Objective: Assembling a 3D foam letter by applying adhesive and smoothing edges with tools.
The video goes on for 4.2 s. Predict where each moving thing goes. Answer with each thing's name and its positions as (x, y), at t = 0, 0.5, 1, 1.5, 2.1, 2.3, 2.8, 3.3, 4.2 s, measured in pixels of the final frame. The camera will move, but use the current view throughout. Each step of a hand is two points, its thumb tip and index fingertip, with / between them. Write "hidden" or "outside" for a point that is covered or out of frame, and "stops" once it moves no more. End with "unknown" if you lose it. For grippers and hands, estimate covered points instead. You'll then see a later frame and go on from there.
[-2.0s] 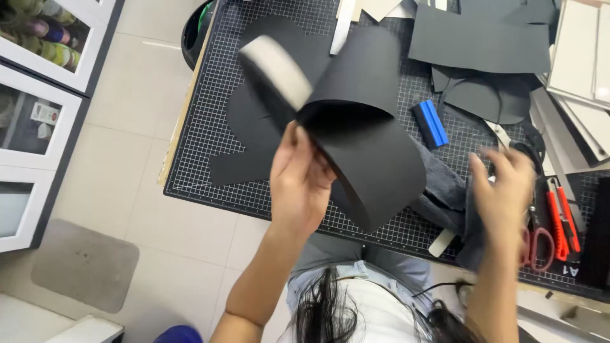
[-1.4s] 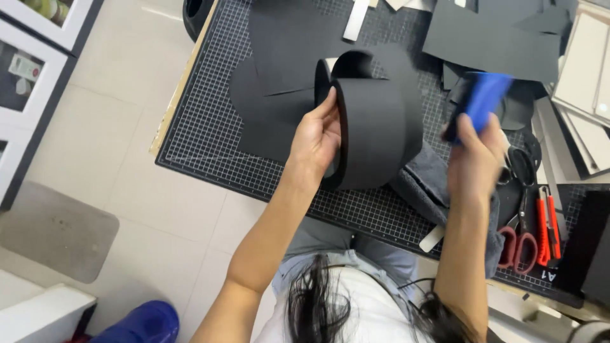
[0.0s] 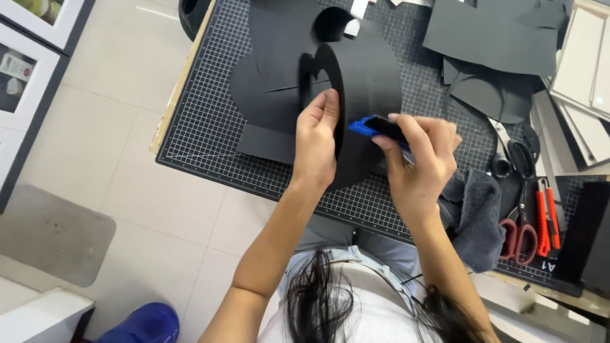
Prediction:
blue squeegee with black felt edge: (383, 132) (392, 98) (405, 75) (402, 176) (411, 172) (412, 159) (404, 164) (378, 148) (366, 134)
left hand: (334, 87)/(351, 94) (340, 112)/(352, 119) (348, 120)/(357, 130) (333, 113)/(345, 105) (345, 129)/(356, 116) (346, 128)/(357, 110) (359, 157)/(370, 140) (337, 138)/(349, 124) (342, 142)/(355, 122)
right hand: (373, 134)/(394, 114) (382, 99)/(404, 84) (398, 79)/(416, 56) (398, 197)/(380, 190) (408, 187)/(387, 178) (415, 174)/(384, 166) (406, 176)/(382, 167) (390, 156)/(362, 148) (378, 129)/(353, 129)

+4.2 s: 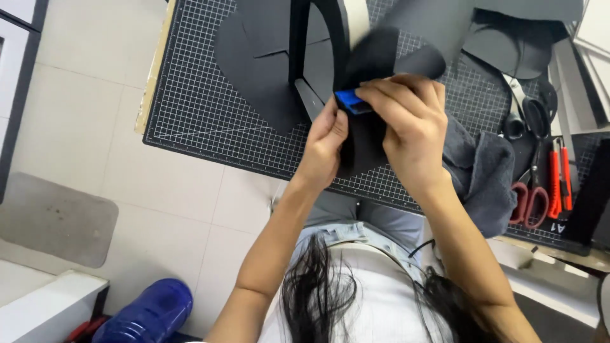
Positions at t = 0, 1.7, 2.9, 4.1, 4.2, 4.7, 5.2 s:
heart-shaped frame wrapped in black paper: (351, 71) (395, 110) (382, 97) (337, 102) (336, 104) (337, 103) (341, 100)
blue squeegee with black felt edge: (372, 98) hidden (395, 152) (403, 125) (397, 134) (393, 139) (398, 136)
left hand: (344, 108)/(358, 85) (350, 108)/(373, 118) (359, 121)/(376, 120) (378, 150)/(374, 130) stops

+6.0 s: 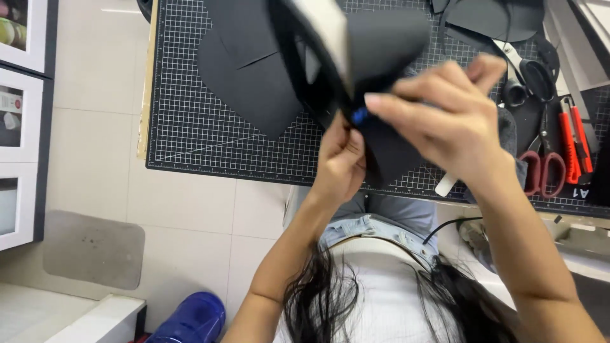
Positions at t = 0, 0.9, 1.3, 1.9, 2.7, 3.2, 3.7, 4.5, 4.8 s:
heart-shaped frame wrapped in black paper: (348, 81) (343, 79) (311, 85) (302, 81) (293, 78) (300, 73) (283, 75) (272, 78) (274, 77)
blue squeegee with black felt edge: (381, 107) (401, 154) (393, 125) (373, 109) (338, 102) (349, 96) (381, 88) (342, 101) (343, 84)
left hand: (357, 127)/(364, 97) (332, 102)/(343, 85) (314, 112)/(316, 83) (314, 110)/(314, 89) (333, 117)/(327, 92) (343, 116)/(338, 96) (271, 104)/(277, 70) (298, 114)/(295, 86) (306, 116)/(300, 84)
right hand: (386, 111)/(369, 105) (399, 160)/(385, 156) (397, 132)/(412, 113) (389, 95)/(386, 80) (339, 86)/(322, 66) (346, 93)/(333, 68) (383, 93)/(406, 46) (357, 101)/(344, 76) (351, 90)/(336, 60)

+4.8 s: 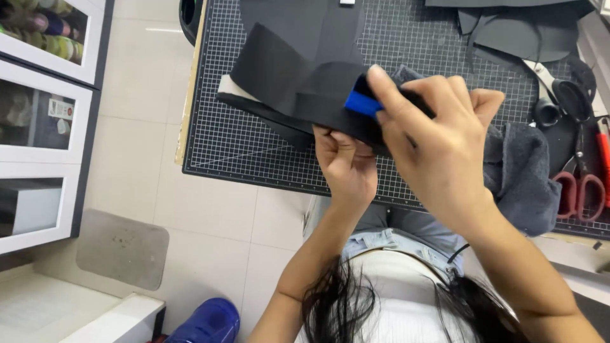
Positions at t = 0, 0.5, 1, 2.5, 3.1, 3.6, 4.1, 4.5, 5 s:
heart-shaped frame wrapped in black paper: (310, 95) (314, 98) (336, 101) (337, 97) (340, 97) (345, 98) (354, 102) stops
blue squeegee with black felt edge: (376, 103) (363, 122) (405, 157) (393, 133) (402, 123) (424, 141) (438, 135) (450, 116) (477, 136)
left hand: (338, 131)/(333, 102) (354, 132)/(343, 105) (319, 120)/(330, 95) (308, 101)/(321, 89) (320, 110)/(328, 96) (379, 151)/(354, 105) (399, 161)/(372, 116) (411, 167)/(383, 123) (400, 159)/(388, 127)
right hand: (384, 108)/(372, 81) (372, 111)/(355, 83) (408, 155)/(401, 153) (388, 139)/(395, 133) (405, 127)/(397, 119) (433, 141)/(445, 122) (443, 139)/(451, 123) (456, 124)/(466, 105) (467, 141)/(497, 118)

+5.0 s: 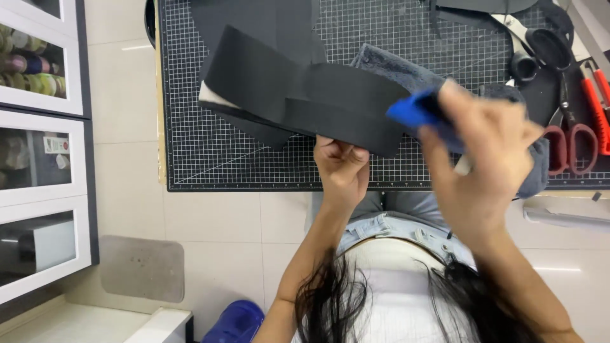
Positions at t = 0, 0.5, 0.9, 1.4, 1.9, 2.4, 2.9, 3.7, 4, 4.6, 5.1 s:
heart-shaped frame wrapped in black paper: (305, 98) (300, 96) (296, 94) (295, 93) (286, 88) (281, 86) (284, 82) (290, 90) stops
blue squeegee with black felt edge: (427, 116) (382, 127) (383, 103) (371, 120) (360, 124) (355, 101) (359, 80) (368, 116) (365, 113) (354, 123) (361, 120)
left hand: (362, 150)/(347, 117) (354, 144)/(342, 118) (350, 141)/(338, 119) (341, 143)/(327, 105) (318, 127)/(303, 96) (302, 122)/(289, 96) (302, 118)/(288, 94) (355, 139)/(336, 100) (361, 138)/(343, 108) (362, 137)/(350, 118) (365, 139)/(351, 115)
right hand: (422, 122)/(440, 95) (389, 131)/(403, 108) (386, 116)/(395, 87) (376, 124)/(386, 98) (368, 123)/(380, 101) (361, 103)/(366, 76) (359, 93)/(361, 63) (375, 115)/(373, 95) (375, 113)/(370, 93) (368, 117)/(358, 99) (379, 110)/(366, 94)

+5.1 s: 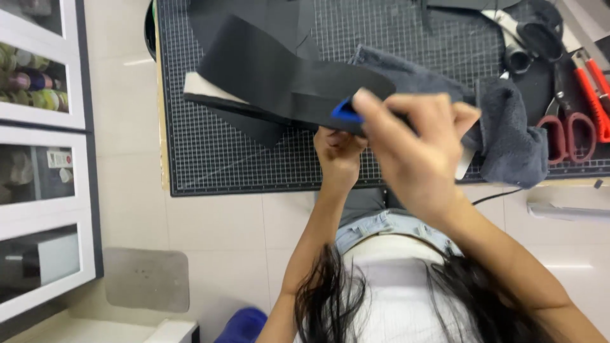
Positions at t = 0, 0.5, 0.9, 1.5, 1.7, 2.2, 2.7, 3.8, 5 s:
heart-shaped frame wrapped in black paper: (291, 88) (296, 86) (296, 93) (294, 93) (294, 87) (292, 87) (312, 93) (302, 85) (278, 55)
blue squeegee with black felt edge: (362, 112) (369, 107) (374, 98) (362, 98) (349, 102) (333, 118) (333, 106) (349, 135) (325, 90)
left hand: (366, 134)/(352, 112) (347, 135)/(334, 95) (342, 139)/(332, 106) (346, 135)/(336, 107) (343, 135)/(333, 105) (346, 132)/(337, 110) (328, 142)/(335, 112) (302, 121)/(312, 97) (246, 59)/(256, 46)
right hand: (379, 102)/(366, 86) (373, 108)/(365, 92) (380, 102)/(375, 77) (366, 102)/(352, 84) (354, 105)/(337, 87) (342, 114)/(318, 100) (354, 114)/(331, 109) (363, 144)/(339, 141) (343, 94)/(316, 89)

